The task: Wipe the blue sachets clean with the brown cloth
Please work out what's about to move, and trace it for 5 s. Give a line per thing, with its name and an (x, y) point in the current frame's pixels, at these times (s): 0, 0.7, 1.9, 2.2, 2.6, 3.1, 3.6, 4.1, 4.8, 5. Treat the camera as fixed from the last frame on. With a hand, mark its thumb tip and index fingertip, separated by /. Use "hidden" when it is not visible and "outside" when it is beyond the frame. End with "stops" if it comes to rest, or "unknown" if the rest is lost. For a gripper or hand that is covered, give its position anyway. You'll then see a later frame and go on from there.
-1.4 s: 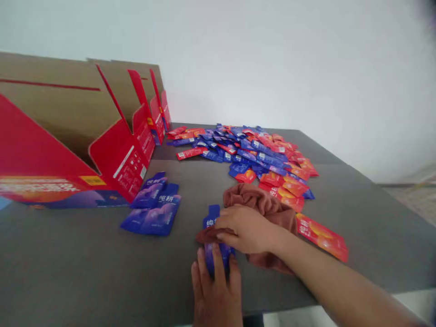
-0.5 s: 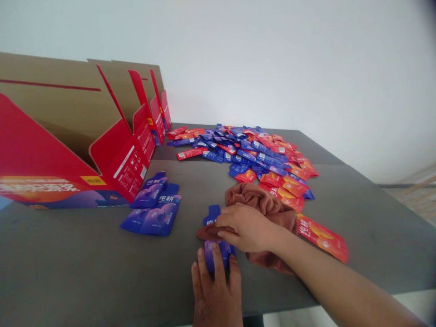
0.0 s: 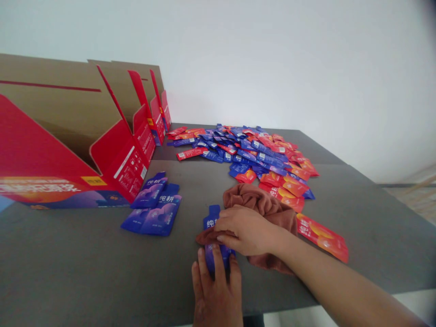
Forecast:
right hand: (221, 239)/(221, 238) (220, 229)/(222, 228) (220, 238)/(220, 236) (220, 229)/(221, 229) (220, 235)/(220, 235) (220, 230)/(222, 230) (220, 236)/(221, 235) (220, 237)/(219, 236) (221, 226)/(224, 227) (221, 232)/(221, 231)

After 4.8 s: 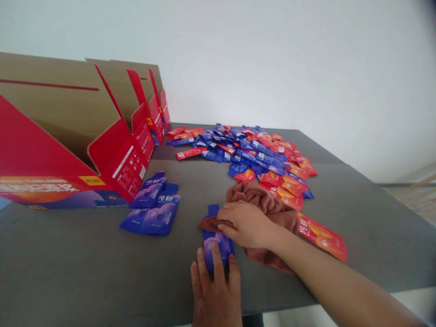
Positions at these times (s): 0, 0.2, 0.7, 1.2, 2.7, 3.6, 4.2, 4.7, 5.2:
brown cloth: (266, 211) (265, 211) (264, 212) (266, 211) (263, 211) (271, 202) (277, 196) (271, 220) (261, 193)
blue sachet: (217, 243) (216, 243) (217, 244) (217, 243) (206, 233) (179, 201) stops
blue sachet: hidden hidden hidden hidden hidden hidden (229, 188) (203, 235) (209, 205)
left hand: (226, 278)/(231, 256) (227, 278)/(231, 257) (226, 279)/(231, 257) (226, 279)/(231, 257) (186, 260)/(203, 245) (152, 254)/(167, 236) (150, 256)/(166, 236) (144, 267)/(163, 243) (137, 275)/(159, 253)
right hand: (220, 225)/(223, 226) (220, 231)/(220, 230) (219, 233)/(219, 234) (220, 228)/(222, 228) (217, 214)/(220, 213) unknown

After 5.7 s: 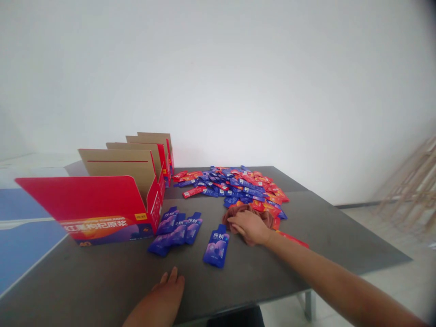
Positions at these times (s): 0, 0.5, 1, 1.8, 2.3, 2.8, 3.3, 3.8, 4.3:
brown cloth: (253, 218) (246, 223) (245, 219) (238, 226) (240, 222) (243, 223) (239, 226) (244, 223) (245, 222)
blue sachet: (217, 247) (218, 250) (217, 250) (219, 261) stops
left hand: (171, 301)/(184, 280) (205, 290)/(212, 258) (236, 316)/(231, 265) (234, 311)/(233, 267) (231, 296)/(232, 271) (236, 291)/(232, 273) (240, 287)/(234, 272) stops
right hand: (234, 226)/(228, 223) (219, 245)/(214, 232) (216, 230)/(218, 230) (213, 251)/(215, 250) (218, 244)/(219, 245) (220, 239)/(222, 241) (218, 253)/(219, 255) (220, 244)/(222, 246) (222, 237)/(225, 239)

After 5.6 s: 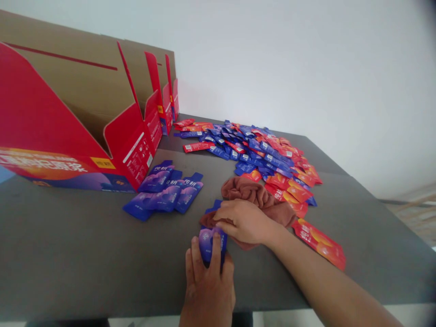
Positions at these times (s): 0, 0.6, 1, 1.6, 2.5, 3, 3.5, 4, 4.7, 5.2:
right hand: (218, 225)/(217, 226) (220, 227)/(217, 227) (226, 210)/(227, 213) (222, 218)/(221, 220) (222, 214)/(223, 216) (215, 232)/(214, 232) (221, 218)/(222, 220) (221, 218)/(220, 219) (222, 215)/(223, 217) (222, 232)/(218, 233)

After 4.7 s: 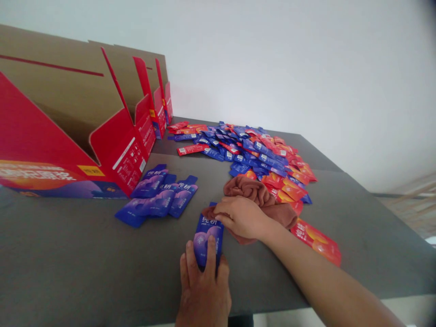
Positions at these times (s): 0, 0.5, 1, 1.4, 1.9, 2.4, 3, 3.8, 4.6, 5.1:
right hand: (217, 217)/(218, 219) (217, 235)/(213, 236) (219, 214)/(219, 217) (218, 229)/(211, 232) (217, 223)/(213, 223) (220, 213)/(218, 214) (218, 214)/(218, 217) (219, 214)/(210, 210) (215, 218)/(207, 213) (212, 235)/(202, 233)

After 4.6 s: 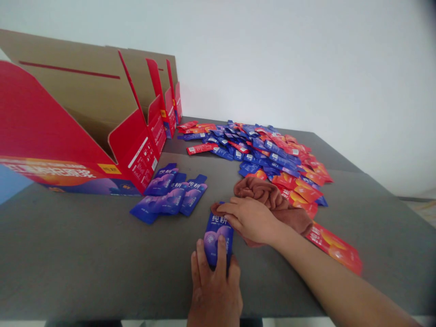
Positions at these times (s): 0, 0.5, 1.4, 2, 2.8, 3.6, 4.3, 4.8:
right hand: (225, 217)/(216, 212) (222, 234)/(211, 232) (227, 217)/(219, 217) (224, 227)/(214, 226) (228, 214)/(221, 213) (228, 223)/(220, 222) (228, 225)/(219, 226) (229, 219)/(221, 219)

